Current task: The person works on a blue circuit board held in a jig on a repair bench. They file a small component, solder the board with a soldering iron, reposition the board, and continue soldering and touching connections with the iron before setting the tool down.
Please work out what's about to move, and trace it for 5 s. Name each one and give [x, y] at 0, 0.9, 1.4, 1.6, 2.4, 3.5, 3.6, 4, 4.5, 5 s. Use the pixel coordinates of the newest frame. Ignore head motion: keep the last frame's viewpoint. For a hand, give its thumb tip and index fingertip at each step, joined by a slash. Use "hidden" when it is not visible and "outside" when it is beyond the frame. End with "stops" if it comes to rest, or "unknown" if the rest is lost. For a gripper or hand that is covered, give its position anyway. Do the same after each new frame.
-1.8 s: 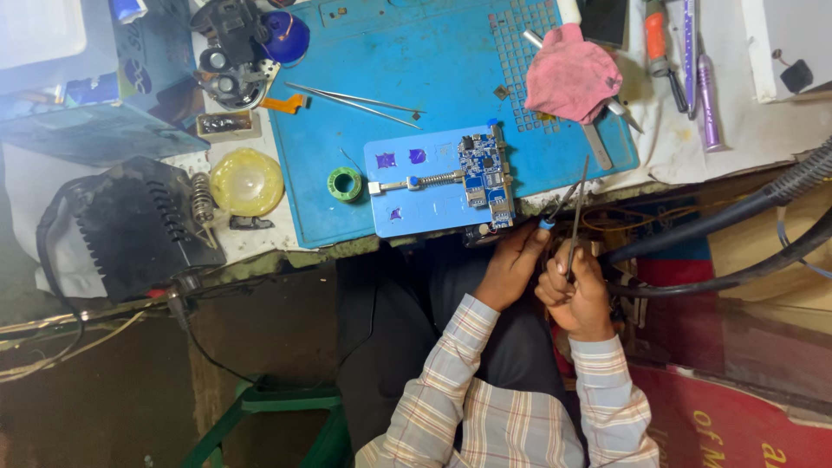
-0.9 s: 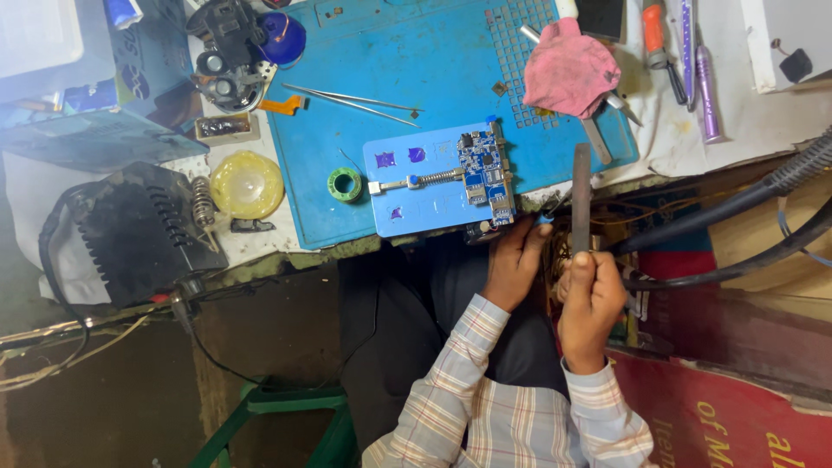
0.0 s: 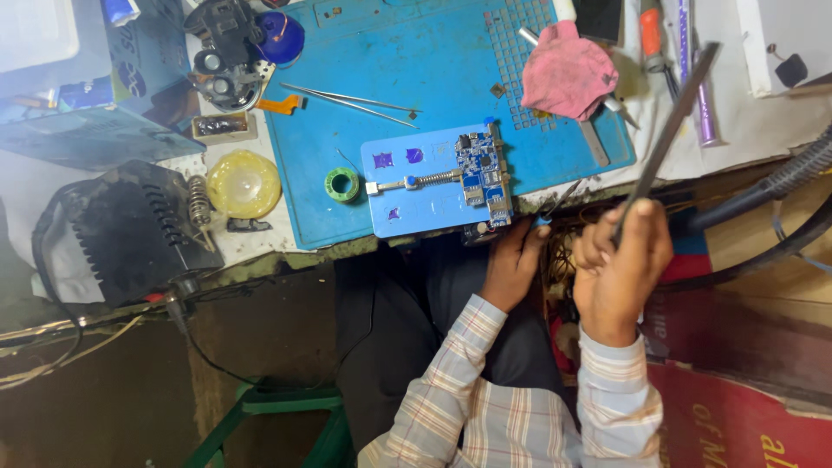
flat metal file: [660, 151] [579, 214] [575, 198] [572, 213] [593, 171] [578, 207] [581, 196] [580, 209] [618, 204] [583, 186]
right hand: [643, 211]/[616, 226] [572, 257]/[570, 268] [572, 243]/[560, 268] [571, 249]/[557, 274] [591, 229]/[579, 259] [590, 241]/[570, 260] [591, 236]/[572, 255] [588, 245]/[570, 264] [624, 248]/[597, 265] [592, 236]/[578, 255]

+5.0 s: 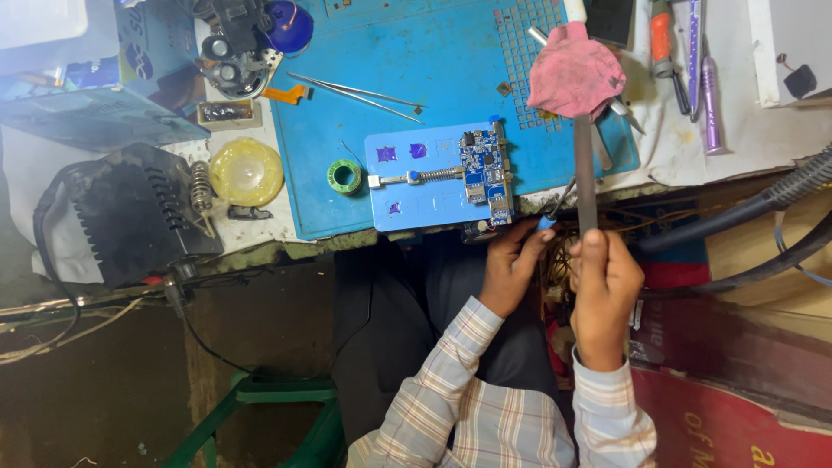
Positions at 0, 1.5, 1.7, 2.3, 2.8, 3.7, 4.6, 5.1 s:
flat metal file: [586, 190] [582, 195] [584, 194] [605, 210] [580, 181] [607, 223] [625, 182] [614, 134]
right hand: [593, 240]/[577, 259] [592, 238]/[574, 263] [594, 239]/[574, 263] [613, 253]/[587, 274] [591, 234]/[571, 258] [610, 265]/[588, 280] [627, 233]/[601, 253] [622, 194]/[600, 215]

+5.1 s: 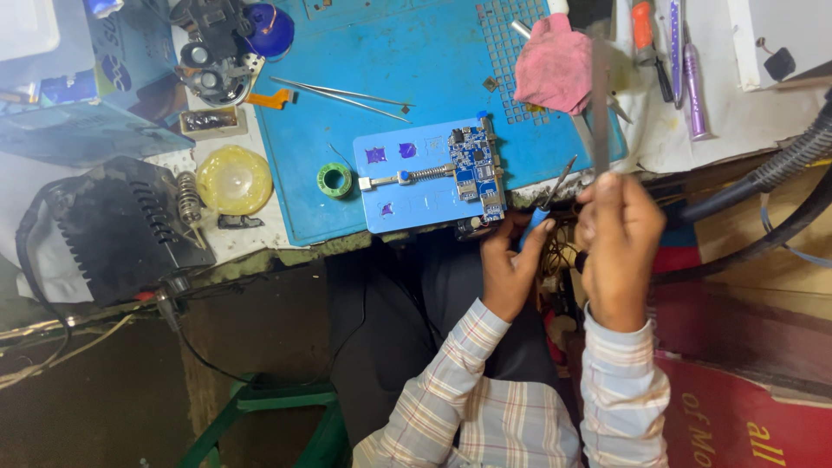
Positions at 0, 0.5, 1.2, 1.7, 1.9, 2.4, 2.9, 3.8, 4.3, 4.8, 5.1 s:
flat metal file: [601, 124] [584, 204] [641, 164] [652, 106] stops
blue soldering iron: [538, 217] [538, 218] [539, 219] [539, 219] [554, 230] [589, 296] [582, 294] [573, 193] [582, 133] stops
left hand: [548, 225]/[543, 221] [551, 223]/[543, 225] [548, 228]/[540, 225] [546, 227]/[546, 223] [558, 242]/[561, 235] [595, 317]/[583, 288] [574, 330]/[578, 286] [475, 198]/[440, 147] [462, 194]/[437, 150] stops
right hand: [611, 183]/[591, 204] [595, 252]/[576, 269] [636, 213]/[615, 217] [643, 135]/[670, 106] [650, 251]/[654, 243] [592, 351]/[563, 315] [594, 305]/[575, 293] [571, 189]/[571, 178] [582, 123]/[572, 127] [577, 122]/[569, 124] [569, 121]/[566, 126]

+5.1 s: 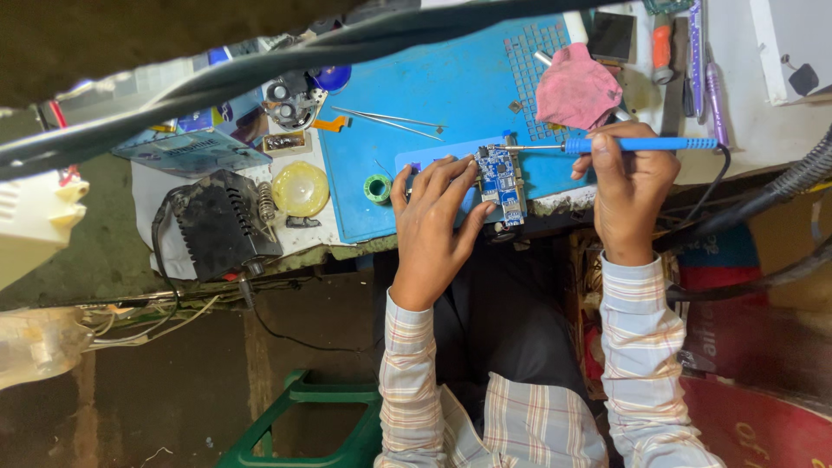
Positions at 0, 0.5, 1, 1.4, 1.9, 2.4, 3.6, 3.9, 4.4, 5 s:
blue soldering iron: [611, 144] [607, 152] [592, 184] [581, 195] [596, 159] [598, 152] [594, 160] [599, 152] [602, 124] [576, 195]
right hand: [599, 137]/[598, 142] [596, 151]/[590, 145] [573, 183]/[580, 168] [559, 191]/[572, 175] [581, 155]/[577, 148] [587, 145]/[585, 145] [578, 156]/[575, 146] [583, 149]/[579, 145] [597, 112]/[585, 125] [562, 183]/[560, 174]

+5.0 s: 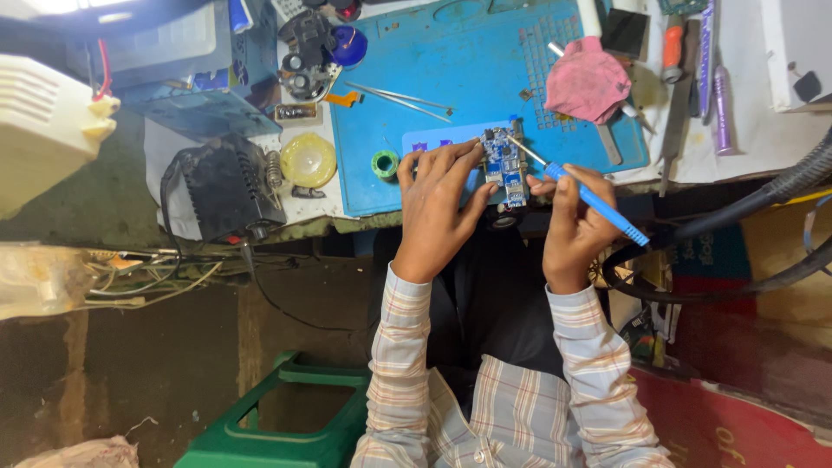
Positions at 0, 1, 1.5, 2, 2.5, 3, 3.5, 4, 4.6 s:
blue soldering iron: [577, 190] [591, 163] [608, 168] [601, 175] [595, 170] [627, 213] [646, 211] [642, 210] [587, 274]
blue circuit board: [506, 165] [500, 163] [502, 194] [505, 209] [503, 205] [512, 191] stops
light blue board-holder jig: [465, 166] [461, 166] [470, 186] [472, 193] [465, 189] [490, 156] stops
left hand: [492, 186]/[479, 147] [486, 191]/[473, 151] [480, 215]/[475, 170] [470, 237]/[476, 189] [508, 234]/[476, 183] [489, 227]/[498, 164] [509, 225]/[506, 166] stops
right hand: [565, 177]/[564, 168] [577, 161]/[582, 143] [601, 167]/[603, 148] [598, 177]/[599, 157] [591, 167]/[591, 150] [636, 203]/[622, 195] [660, 198]/[637, 196] [655, 194]/[634, 196] [560, 259]/[577, 249]

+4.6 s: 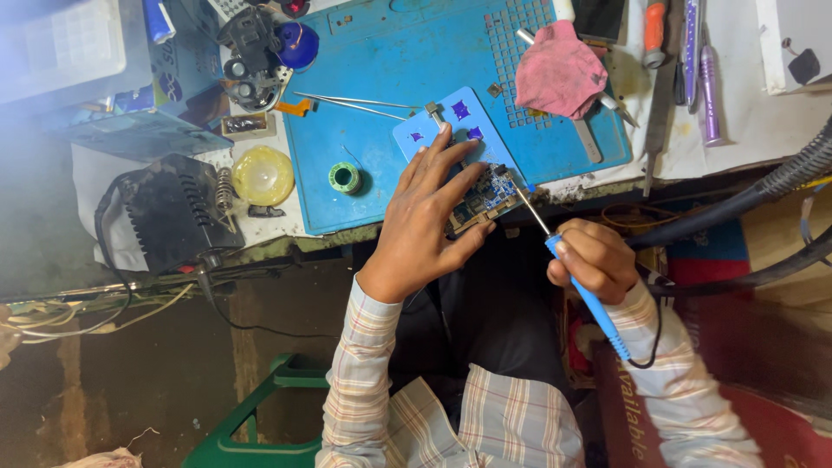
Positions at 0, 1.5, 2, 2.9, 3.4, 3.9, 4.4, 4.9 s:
blue soldering iron: [573, 274] [624, 216] [607, 232] [608, 123] stops
blue circuit board: [486, 198] [486, 198] [486, 198] [486, 198] [486, 198] [486, 198] [475, 195] [431, 212]
left hand: [488, 229]/[482, 165] [490, 227]/[481, 163] [488, 225]/[480, 163] [439, 164]/[434, 96] [450, 123]/[461, 105] [460, 95]/[437, 96] [481, 213]/[446, 168] [431, 208]/[425, 189]
right hand: [546, 259]/[562, 249] [616, 212]/[613, 198] [599, 233]/[603, 208] [604, 113]/[592, 110] [596, 112]/[585, 110] stops

